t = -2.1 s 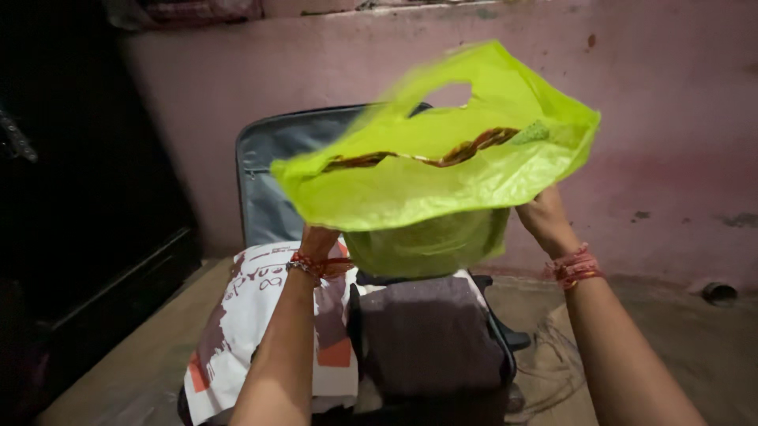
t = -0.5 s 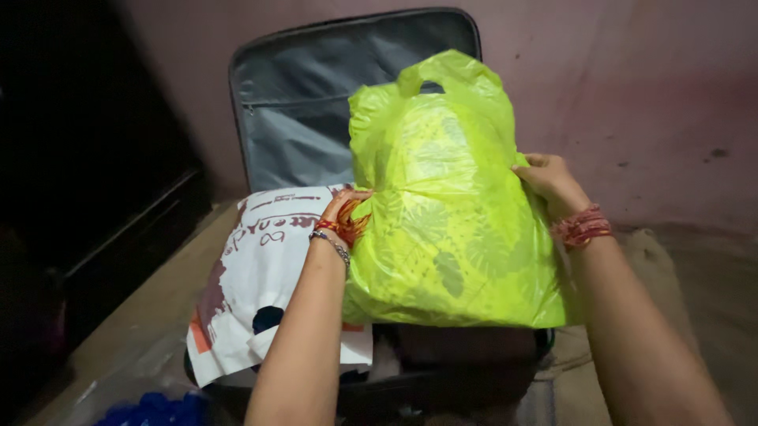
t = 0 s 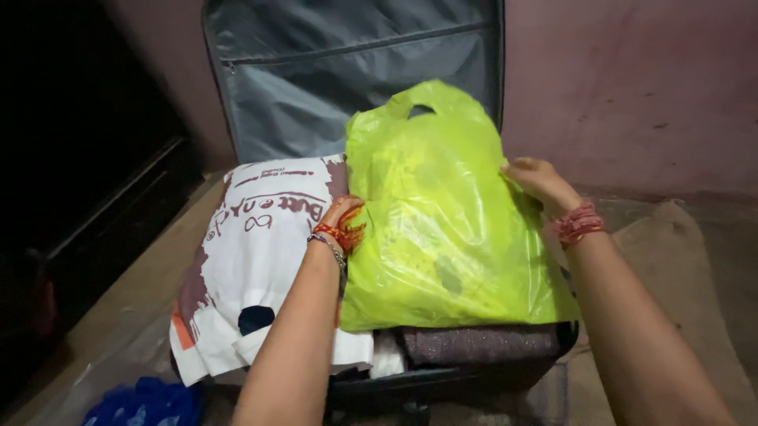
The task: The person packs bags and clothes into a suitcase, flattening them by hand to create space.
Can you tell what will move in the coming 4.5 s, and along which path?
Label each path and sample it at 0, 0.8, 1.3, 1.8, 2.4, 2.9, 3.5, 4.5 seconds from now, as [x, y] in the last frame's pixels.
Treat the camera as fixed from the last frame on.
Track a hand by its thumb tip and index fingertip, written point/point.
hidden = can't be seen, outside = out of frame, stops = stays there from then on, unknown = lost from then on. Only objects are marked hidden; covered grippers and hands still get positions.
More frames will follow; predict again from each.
lime green plastic bag of clothes: [444, 219] [451, 229] [450, 232] [451, 241] [438, 232] stops
left hand: [357, 200]/[356, 202] [370, 208]/[383, 214] [377, 214]/[384, 215] [400, 192]/[367, 175] [483, 252]/[465, 199] [483, 265]/[471, 212] [492, 273]/[482, 218] [502, 250]/[491, 210]
right hand: [505, 170]/[513, 169] [505, 203]/[522, 194] [507, 209]/[518, 209] [502, 201]/[525, 176] [496, 239]/[501, 203] [491, 253]/[494, 218] [556, 309]/[550, 297] [532, 256]/[525, 236]

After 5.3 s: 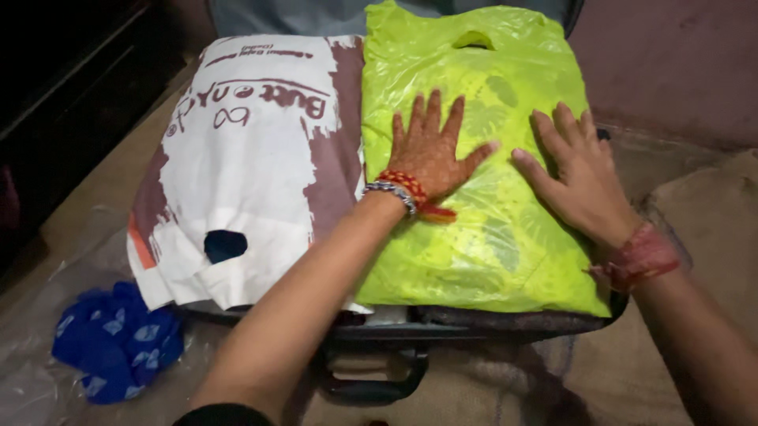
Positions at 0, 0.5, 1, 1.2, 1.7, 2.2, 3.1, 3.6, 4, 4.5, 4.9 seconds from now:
white and maroon ButtonArt bag of clothes: [251, 166] [251, 166] [251, 166] [251, 166] [251, 166] [251, 166] [251, 166] [238, 190] [244, 186] [201, 72] outside
left hand: [497, 151]/[460, 93] [387, 304]/[425, 172] [394, 308]/[420, 189] [395, 291]/[409, 178] [388, 245]/[381, 153] [276, 150]/[264, 96] [153, 241]/[145, 187] [165, 238]/[163, 201] [145, 201]/[150, 180] [107, 76]/[115, 63] outside
right hand: [518, 161]/[539, 114] [457, 260]/[445, 175] [449, 270]/[440, 189] [450, 270]/[434, 191] [435, 271]/[421, 193] [323, 193]/[303, 122] [372, 209]/[314, 164] [356, 228]/[282, 161] [352, 221]/[291, 157] [329, 77]/[304, 30] outside

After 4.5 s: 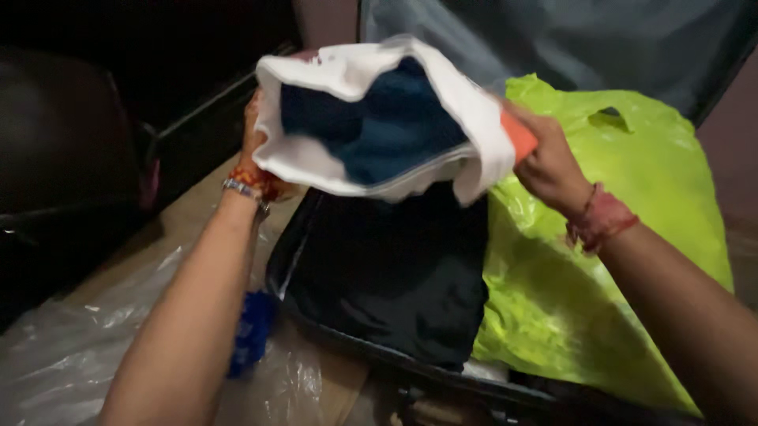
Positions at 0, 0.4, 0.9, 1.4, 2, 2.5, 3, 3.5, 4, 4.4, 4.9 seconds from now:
white and maroon ButtonArt bag of clothes: [385, 118] [421, 59] [404, 133] [410, 170] [401, 179] [403, 188] [403, 204] [408, 196] [414, 198] stops
left hand: [290, 110]/[293, 101] [287, 7]/[296, 17] [307, 37]/[321, 45] [337, 72]/[339, 90] [313, 183]/[318, 175] [315, 182]/[314, 181] [334, 215]/[323, 198] [370, 172]/[350, 127] [412, 170]/[412, 148] [414, 169]/[415, 144] [353, 193]/[340, 164]
right hand: [490, 138]/[479, 99] [550, 36]/[533, 50] [513, 70]/[495, 72] [509, 108]/[492, 117] [456, 189]/[453, 189] [466, 196]/[476, 199] [458, 227]/[467, 211] [436, 180]/[469, 122] [417, 174]/[430, 146] [417, 180]/[432, 145] [485, 324]/[453, 234]

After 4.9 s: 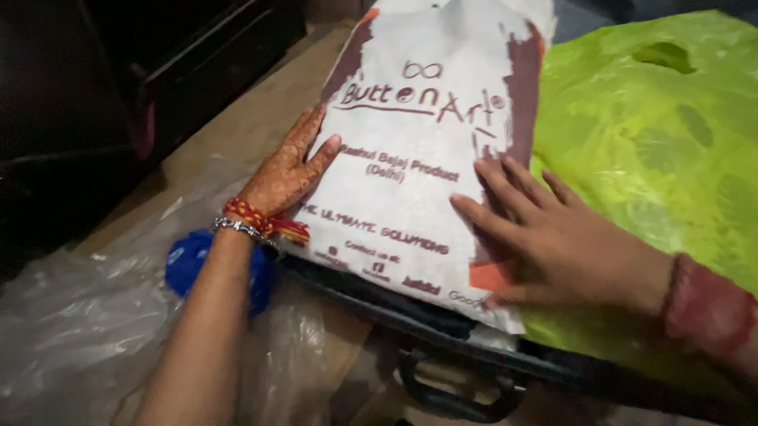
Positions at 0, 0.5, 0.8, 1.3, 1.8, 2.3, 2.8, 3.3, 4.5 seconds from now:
white and maroon ButtonArt bag of clothes: [415, 154] [411, 154] [411, 156] [412, 150] [394, 150] stops
left hand: [338, 146]/[324, 110] [304, 152]/[300, 136] [297, 168]/[278, 205] [284, 188]/[291, 180] [326, 158]/[298, 130] [384, 183]/[365, 130] [413, 122]/[403, 81] [424, 101]/[412, 64] [499, 90]/[484, 65]
right hand: [488, 301]/[454, 196] [451, 310]/[428, 225] [454, 315]/[430, 229] [454, 313]/[425, 229] [441, 302]/[425, 211] [416, 233]/[420, 159] [407, 156]/[418, 99] [422, 133]/[431, 84] [571, 38]/outside

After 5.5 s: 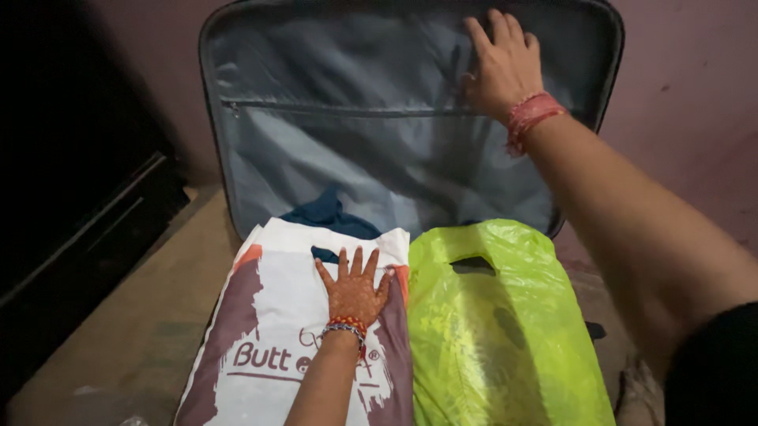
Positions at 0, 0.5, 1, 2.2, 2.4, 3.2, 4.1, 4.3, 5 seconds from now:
suitcase lid with grey lining: [403, 118] [396, 115] [398, 119] [401, 122] [396, 122] [405, 153] [409, 167] [402, 152] [395, 115]
left hand: [390, 274]/[374, 248] [389, 274]/[373, 250] [387, 274]/[373, 249] [374, 253]/[361, 230] [359, 244]/[348, 228] [279, 220]/[293, 195] [312, 215]/[295, 165] [312, 220]/[298, 171] [323, 233]/[312, 191]
right hand: [471, 77]/[471, 17] [477, 38]/outside [492, 37]/[484, 12] [532, 65]/[515, 41] [535, 73]/[515, 45] [575, 145]/[556, 112] [608, 188]/[593, 137] [607, 161]/[598, 104] [572, 162]/[584, 95]

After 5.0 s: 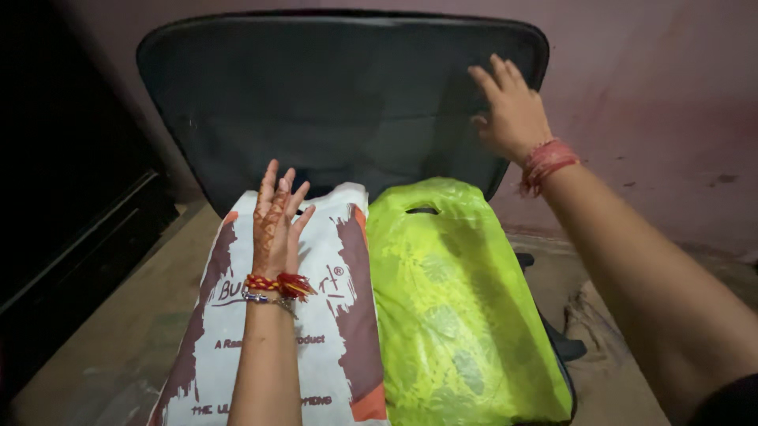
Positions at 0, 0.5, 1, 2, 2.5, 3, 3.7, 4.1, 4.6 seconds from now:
lime green plastic bag of clothes: [456, 308] [458, 315] [455, 316] [455, 300] [441, 335] [456, 343] [447, 310] [429, 274] [429, 274]
white and maroon ButtonArt bag of clothes: [284, 317] [284, 317] [284, 317] [261, 325] [270, 324] [280, 308] [267, 325] stops
left hand: [280, 189]/[273, 164] [335, 251]/[319, 227] [365, 288]/[331, 240] [333, 261]/[335, 257] [340, 260]/[338, 257] [344, 260]/[339, 255] [334, 247]/[319, 235] [293, 226]/[274, 212] [293, 226]/[268, 211]
right hand: [478, 124]/[474, 69] [483, 230]/[499, 204] [493, 233]/[494, 236] [461, 234]/[474, 218] [406, 238]/[408, 215] [393, 232]/[393, 216] [461, 240]/[478, 230] [386, 213]/[397, 180] [327, 194]/[339, 180]

